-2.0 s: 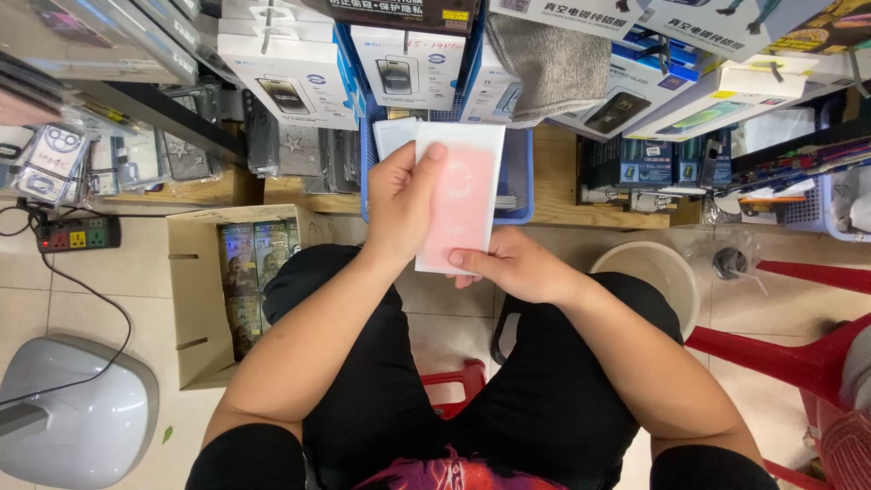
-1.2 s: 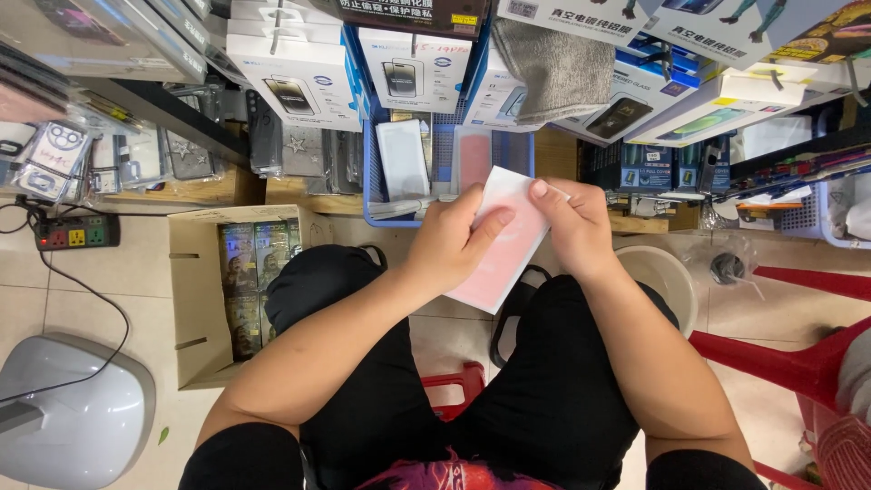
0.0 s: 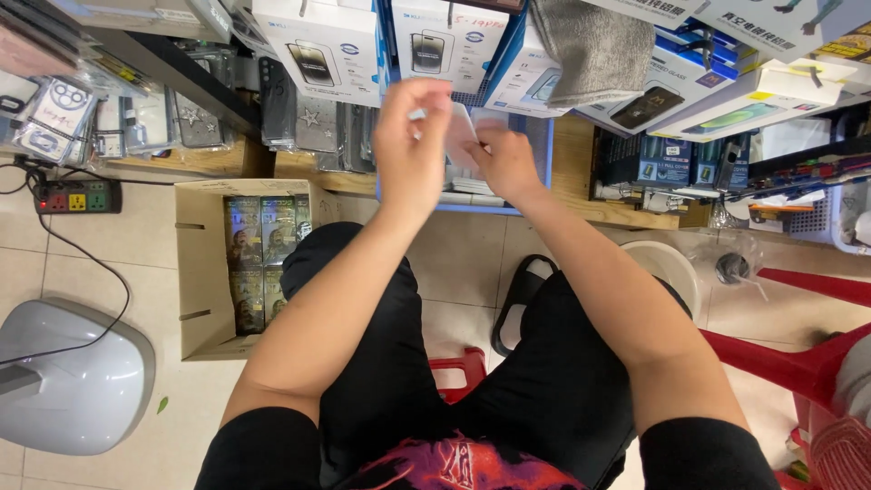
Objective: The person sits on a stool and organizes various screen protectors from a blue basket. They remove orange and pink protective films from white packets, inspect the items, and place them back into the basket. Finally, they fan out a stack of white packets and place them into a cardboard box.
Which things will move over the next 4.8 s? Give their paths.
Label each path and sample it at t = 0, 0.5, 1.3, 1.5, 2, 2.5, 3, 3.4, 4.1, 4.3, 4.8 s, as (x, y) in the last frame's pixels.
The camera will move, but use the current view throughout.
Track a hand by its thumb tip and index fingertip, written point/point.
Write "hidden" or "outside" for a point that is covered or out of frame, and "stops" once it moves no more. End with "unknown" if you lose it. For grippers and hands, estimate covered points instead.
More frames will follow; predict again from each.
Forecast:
white packet with pink-looking screen protector inside: (460, 137) (419, 137) stops
white translucent packet sleeve: (494, 132) (494, 132) (486, 125) (490, 128) (503, 140) (463, 163) (575, 223) (655, 212) (604, 197) (607, 203) (620, 205)
orange-backed 9D screen protector: (495, 134) (495, 134) (489, 124) (493, 127) (508, 138) (464, 173) (581, 231) (673, 185) (625, 186) (631, 191) (650, 193)
left hand: (442, 101)/(451, 91) (558, 253)/(553, 242) (551, 271)/(540, 260) (556, 266)/(543, 256) (537, 262)/(541, 245) (437, 116)/(401, 67) (514, 154)/(545, 158) (527, 169)/(545, 188) (511, 192)/(533, 153) (525, 207)/(543, 164) (527, 218)/(545, 147)
right hand: (468, 142)/(488, 161) (430, 151)/(437, 146) (470, 165)/(508, 147) (475, 163)/(509, 150) (508, 151)/(514, 155) (480, 153)/(475, 163) (471, 239)/(461, 252) (492, 221)/(478, 225) (544, 186)/(573, 132) (534, 194)/(561, 138) (556, 203)/(579, 131)

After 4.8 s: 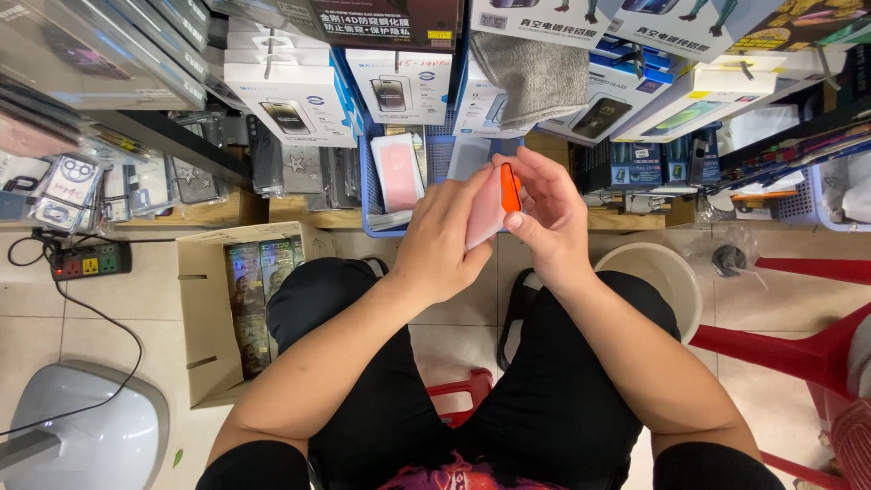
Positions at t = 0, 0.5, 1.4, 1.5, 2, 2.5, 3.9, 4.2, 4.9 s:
white translucent packet sleeve: (486, 211) (489, 253) (492, 284) (491, 283) (470, 264) (453, 245) (448, 247) (444, 247) (429, 240)
orange-backed 9D screen protector: (499, 199) (562, 175) (519, 225) (513, 228) (485, 250) (463, 233) (463, 239) (456, 237) (432, 214)
left hand: (488, 233)/(491, 167) (484, 240)/(493, 184) (483, 213)/(516, 215) (490, 202)/(539, 213) (465, 191)/(519, 203) (438, 175)/(494, 175) (434, 191)/(482, 183) (425, 181)/(475, 175) (387, 161)/(456, 155)
right hand: (504, 216)/(520, 149) (646, 143)/(610, 103) (576, 155)/(519, 138) (571, 156)/(518, 140) (524, 193)/(486, 178) (502, 218)/(487, 158) (482, 240)/(475, 162) (457, 286)/(434, 217) (438, 349)/(398, 289)

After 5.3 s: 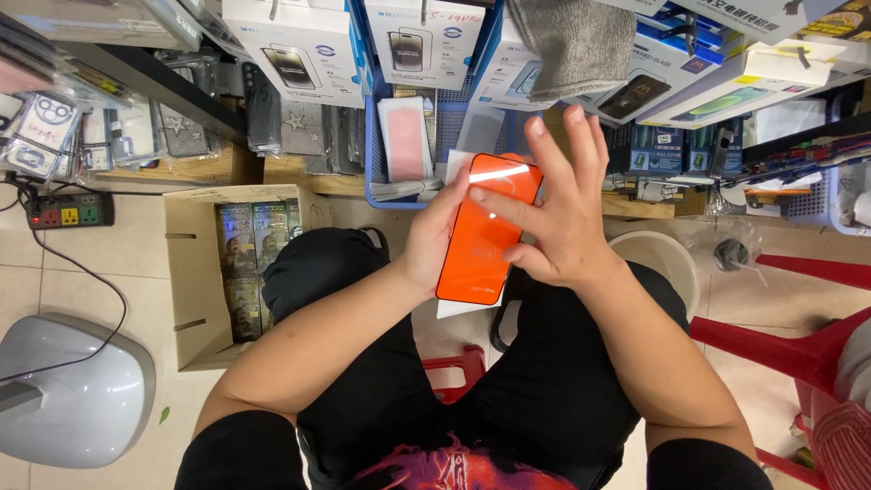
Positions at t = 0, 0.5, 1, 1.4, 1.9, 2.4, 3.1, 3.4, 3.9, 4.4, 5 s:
white translucent packet sleeve: (471, 238) (472, 234) (458, 224) (469, 248) (473, 248) (471, 230) (447, 203) (412, 176) (402, 169) (405, 177) (412, 179)
orange-backed 9D screen protector: (487, 229) (488, 227) (473, 208) (499, 233) (500, 237) (495, 214) (456, 180) (420, 151) (410, 143) (411, 151) (415, 153)
left hand: (464, 165)/(520, 162) (465, 171)/(521, 178) (437, 148)/(511, 151) (484, 181)/(537, 204) (486, 204)/(536, 200) (468, 164)/(527, 159) (421, 123)/(476, 111) (368, 104)/(438, 86) (350, 104)/(385, 52) (341, 110)/(383, 63) (351, 112)/(393, 75)
right hand: (504, 268)/(468, 194) (530, 257)/(507, 165) (469, 304)/(427, 244) (516, 260)/(489, 177) (537, 235)/(538, 148) (528, 228)/(541, 127) (507, 248)/(493, 157) (497, 272)/(469, 193) (476, 307)/(440, 236) (494, 289)/(466, 218) (497, 291)/(473, 216)

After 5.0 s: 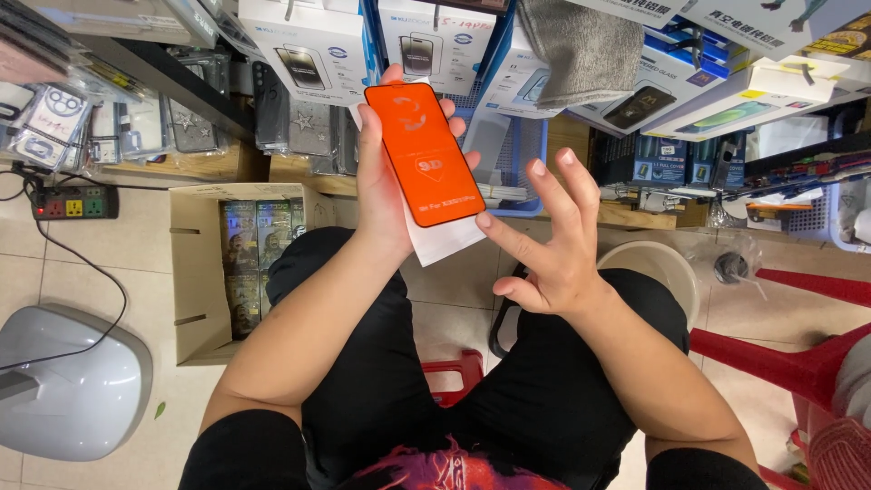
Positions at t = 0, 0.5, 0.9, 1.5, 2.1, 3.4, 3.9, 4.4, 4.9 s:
white translucent packet sleeve: (421, 181) (427, 188) (459, 206) (497, 200) (462, 190) (466, 196) (466, 194) (483, 183) (466, 225)
orange-backed 9D screen protector: (425, 155) (450, 168) (486, 198) (512, 224) (562, 191) (568, 197) (567, 199) (553, 201) (491, 184)
left hand: (363, 113)/(405, 78) (411, 126)/(430, 84) (482, 176)/(492, 118) (544, 248)/(533, 147) (474, 163)/(483, 108) (472, 166)/(490, 116) (475, 167)/(488, 115) (505, 197)/(504, 120) (471, 166)/(508, 145)
right hand: (502, 293)/(479, 219) (492, 318)/(456, 250) (514, 291)/(474, 228) (556, 238)/(542, 153) (631, 161)/(563, 115) (638, 162)/(561, 120) (638, 162)/(557, 124) (615, 188)/(564, 126) (572, 175)/(566, 119)

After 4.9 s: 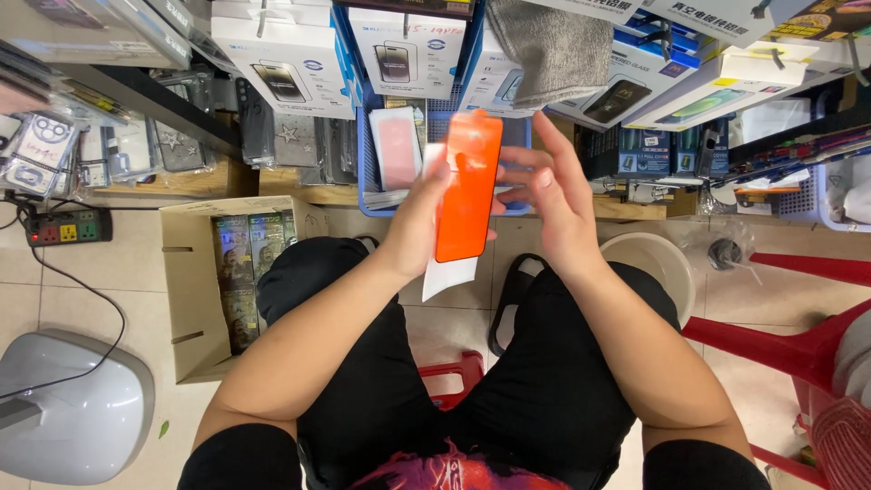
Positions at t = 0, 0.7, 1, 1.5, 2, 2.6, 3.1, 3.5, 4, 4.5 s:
white translucent packet sleeve: (446, 229) (437, 222) (438, 222) (438, 223) (439, 224) (441, 221) (496, 196) (482, 185) (486, 196) (477, 196)
orange-backed 9D screen protector: (468, 186) (445, 177) (448, 182) (454, 186) (459, 187) (454, 180) (519, 178) (599, 158) (555, 166) (502, 179)
left hand: (445, 170)/(484, 146) (400, 153)/(477, 139) (402, 159)/(479, 145) (412, 165)/(485, 151) (418, 167)/(491, 151) (419, 156)/(486, 150) (503, 200)/(509, 146) (468, 187)/(496, 160) (480, 200)/(498, 166) (487, 195)/(488, 190)
right hand: (545, 173)/(538, 117) (540, 177)/(514, 139) (536, 179)/(507, 145) (531, 180)/(498, 155) (533, 179)/(499, 156) (530, 181)/(505, 145) (519, 177)/(524, 132) (678, 157)/(654, 106) (596, 161)/(611, 113) (530, 179)/(535, 143)

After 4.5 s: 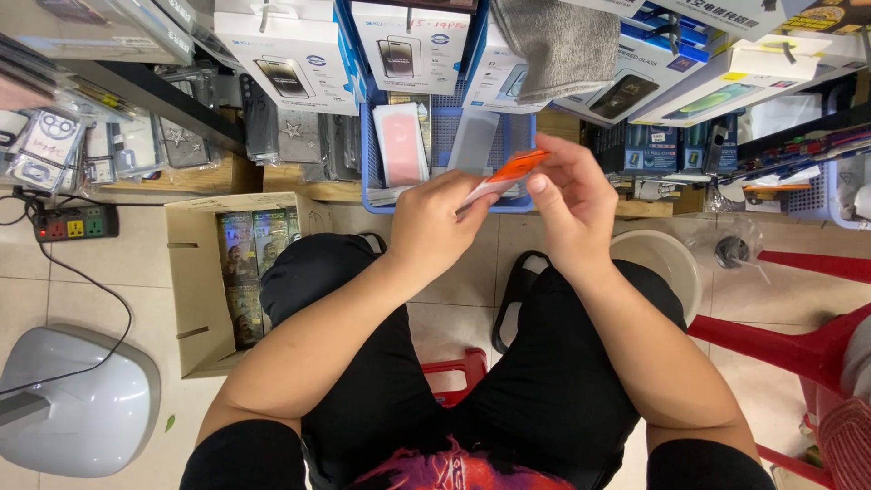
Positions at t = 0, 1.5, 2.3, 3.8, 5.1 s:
white translucent packet sleeve: (480, 193) (478, 217) (462, 179) (505, 226) (423, 143)
orange-backed 9D screen protector: (506, 176) (478, 223) (463, 190) (501, 235) (424, 152)
left hand: (491, 192)/(492, 187) (498, 187)/(489, 183) (437, 145)/(435, 166) (499, 197)/(476, 215) (409, 87)/(415, 104)
right hand: (535, 176)/(540, 139) (519, 186)/(524, 161) (485, 218)/(475, 234) (507, 186)/(490, 206) (445, 207)/(446, 221)

